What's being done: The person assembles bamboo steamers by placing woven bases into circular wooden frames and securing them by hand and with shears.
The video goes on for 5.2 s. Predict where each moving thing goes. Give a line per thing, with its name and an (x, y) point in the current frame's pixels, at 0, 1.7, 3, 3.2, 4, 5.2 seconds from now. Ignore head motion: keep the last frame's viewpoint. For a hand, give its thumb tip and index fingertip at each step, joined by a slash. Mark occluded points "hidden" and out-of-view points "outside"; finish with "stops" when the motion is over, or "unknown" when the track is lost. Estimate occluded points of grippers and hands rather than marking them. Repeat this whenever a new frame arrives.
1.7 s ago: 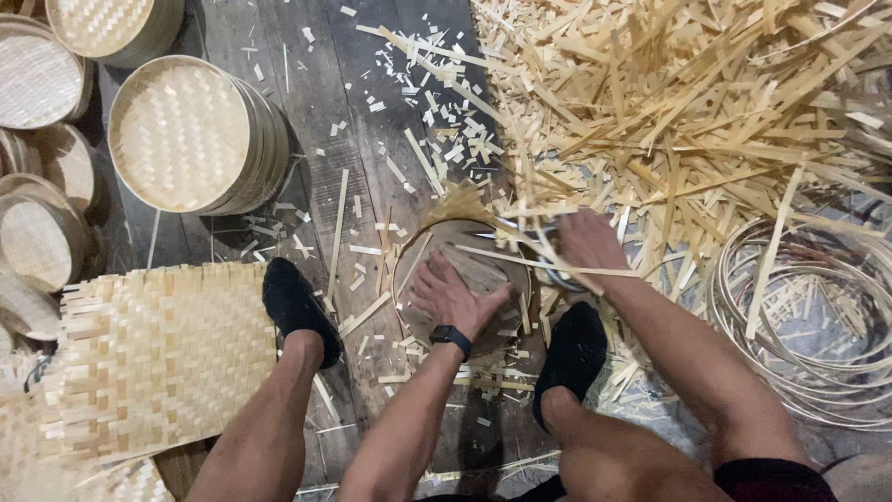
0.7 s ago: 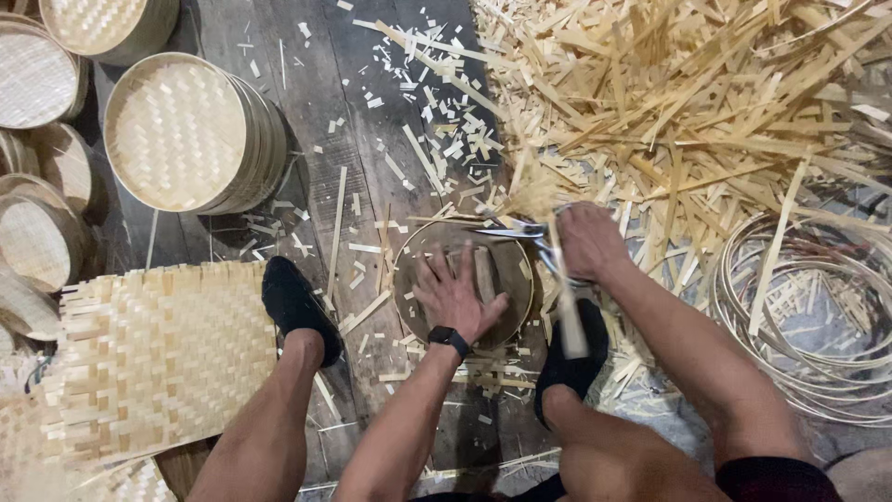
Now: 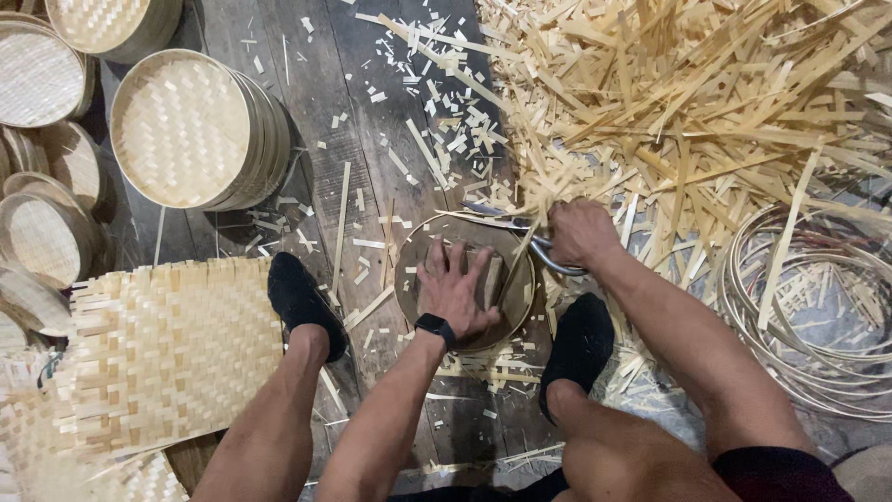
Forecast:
metal shears: (532, 233) (644, 182) stops
round wooden mold with block handle: (466, 280) (478, 279) (476, 275) (472, 256) (473, 218) (546, 304)
round woven bamboo steamer tray: (466, 283) (466, 283) (477, 277) (473, 260) (455, 216) (422, 232)
left hand: (493, 318)/(488, 251) (420, 223)/(417, 229) (419, 296)/(419, 304) (419, 292)/(425, 296) (427, 275)/(427, 259) (368, 272)/(369, 270)
right hand: (553, 240)/(574, 239) (667, 151)/(646, 157) (541, 267)/(543, 273) (541, 269)/(536, 273) (507, 275)/(562, 205) (579, 326)/(570, 259)

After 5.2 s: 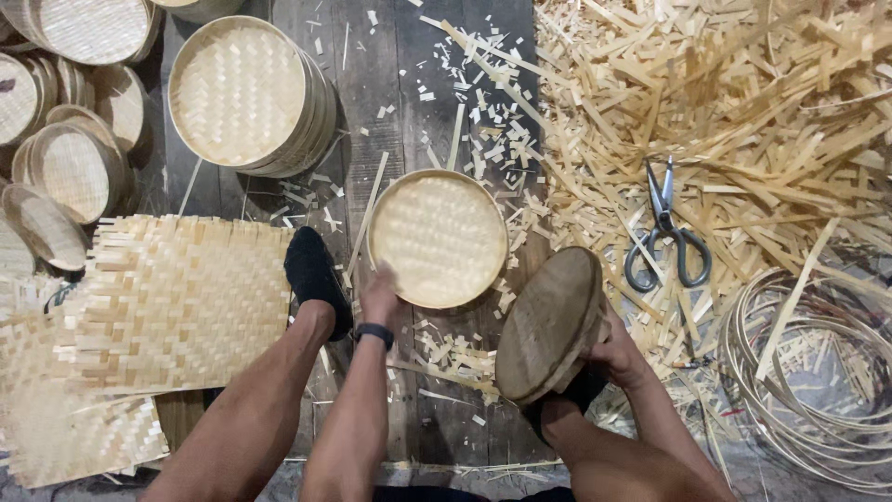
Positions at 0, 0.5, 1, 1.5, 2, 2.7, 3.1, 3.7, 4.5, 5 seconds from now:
round wooden mold with block handle: (552, 326) (555, 330) (504, 238) (498, 239) (498, 239) (498, 239) hidden hidden hidden hidden
round woven bamboo steamer tray: (438, 238) (413, 82) outside outside outside outside hidden hidden hidden hidden
square woven bamboo mat: (187, 303) (187, 303) (187, 303) (197, 294) (198, 304) (68, 214) (476, 236) (492, 244) (492, 229) (500, 224)
left hand: (379, 269)/(379, 267) (415, 171)/(415, 169) (266, 299)/(252, 277) (253, 340)/(255, 352) (240, 354)/(230, 375) (130, 301)/(102, 300) (403, 247)/(397, 226) (429, 258)/(417, 253) (476, 287)/(503, 263) (490, 304)/(512, 258)
right hand: (583, 351)/(580, 287) (591, 351)/(584, 295) (573, 263)/(546, 250) (526, 323)/(523, 318) (548, 304)/(547, 309) (568, 293)/(568, 291) (590, 251)/(581, 247) (558, 249)/(570, 242) (557, 240)/(569, 233) (736, 282)/(774, 279)

